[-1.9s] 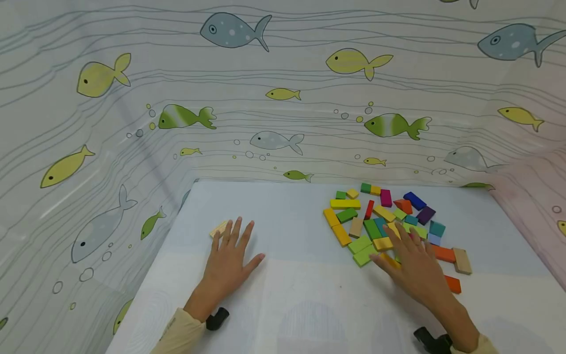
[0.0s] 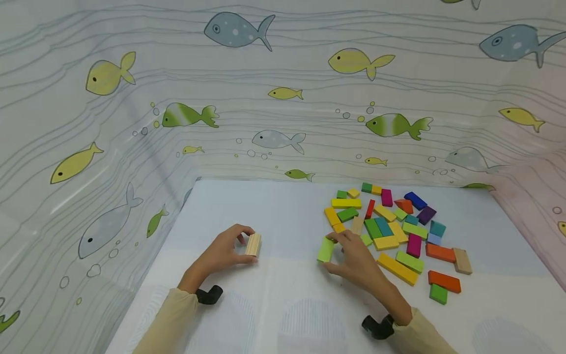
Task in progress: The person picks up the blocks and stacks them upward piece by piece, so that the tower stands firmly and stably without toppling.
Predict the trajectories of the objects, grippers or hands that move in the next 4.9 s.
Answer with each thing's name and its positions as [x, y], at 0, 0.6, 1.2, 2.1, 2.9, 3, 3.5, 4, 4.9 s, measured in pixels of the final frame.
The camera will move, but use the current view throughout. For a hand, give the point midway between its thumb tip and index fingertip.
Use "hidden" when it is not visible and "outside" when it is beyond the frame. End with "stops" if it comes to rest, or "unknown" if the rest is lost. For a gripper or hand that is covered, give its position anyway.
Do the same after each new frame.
striped natural wood block: [253, 245] [269, 254] stops
light green block: [325, 250] [283, 256] [278, 256] stops
orange-yellow block: [339, 228] [339, 228] [339, 228] [341, 234] [342, 238] [343, 238] [315, 249] [287, 256] [287, 257]
left hand: [250, 249] [267, 258] stops
right hand: [320, 254] [278, 261] [273, 259] [332, 239] [335, 240] [336, 241] [307, 253] [279, 260] [340, 244]

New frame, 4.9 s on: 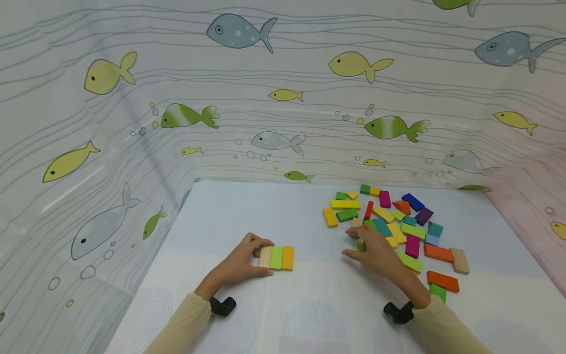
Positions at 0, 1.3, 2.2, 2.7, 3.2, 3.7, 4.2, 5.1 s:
light green block: [361, 245] [350, 248] [299, 258] stops
golden yellow block: [330, 217] [330, 217] [330, 217] [330, 217] [329, 217] [329, 218] [313, 222] [273, 241]
right hand: [340, 245] [344, 251] [294, 261] [292, 259] [320, 225] [326, 224] [312, 228] [275, 243]

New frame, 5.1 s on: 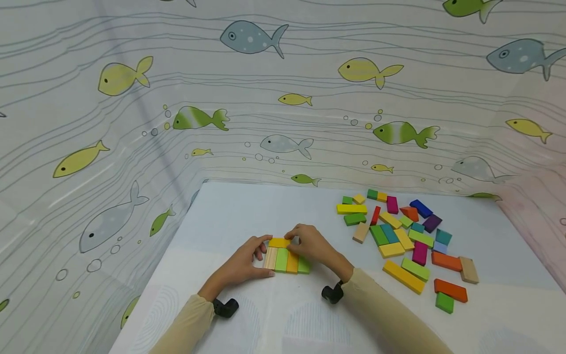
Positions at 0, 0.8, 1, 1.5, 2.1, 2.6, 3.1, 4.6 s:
dark green block: [355, 219] [355, 219] [355, 219] [355, 219] [350, 219] [325, 227] [302, 242] [300, 245]
right hand: [281, 244] [333, 214] [349, 208] [353, 218] [348, 222] [323, 229] [300, 245] [354, 235]

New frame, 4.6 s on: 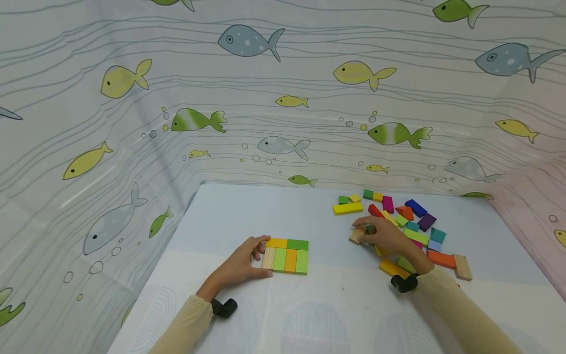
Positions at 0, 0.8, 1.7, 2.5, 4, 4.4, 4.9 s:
plain natural wood block: [357, 235] [354, 237] [286, 270] [270, 278] stops
right hand: [351, 234] [351, 238] [284, 274] [269, 280] [418, 271] [415, 274] [412, 273]

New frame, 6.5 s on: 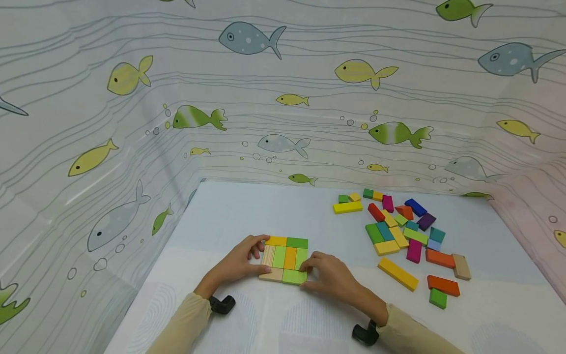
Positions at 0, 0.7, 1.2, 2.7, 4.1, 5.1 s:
medium green block: [374, 233] [374, 233] [373, 233] [335, 236] [274, 253] [274, 255]
right hand: [296, 282] [336, 247] [368, 234] [327, 238] [268, 252] [377, 244]

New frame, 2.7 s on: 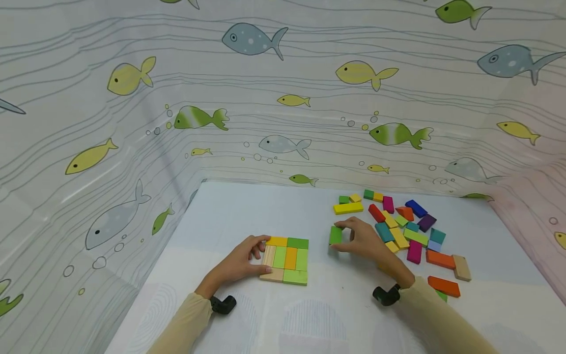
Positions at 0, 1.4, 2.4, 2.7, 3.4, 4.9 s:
medium green block: [336, 236] [274, 253] stops
pale yellow block: [392, 247] [392, 247] [385, 250] [386, 250] [383, 251] [300, 257]
right hand: [328, 238] [268, 251] [378, 245] [381, 252] [378, 255] [294, 260]

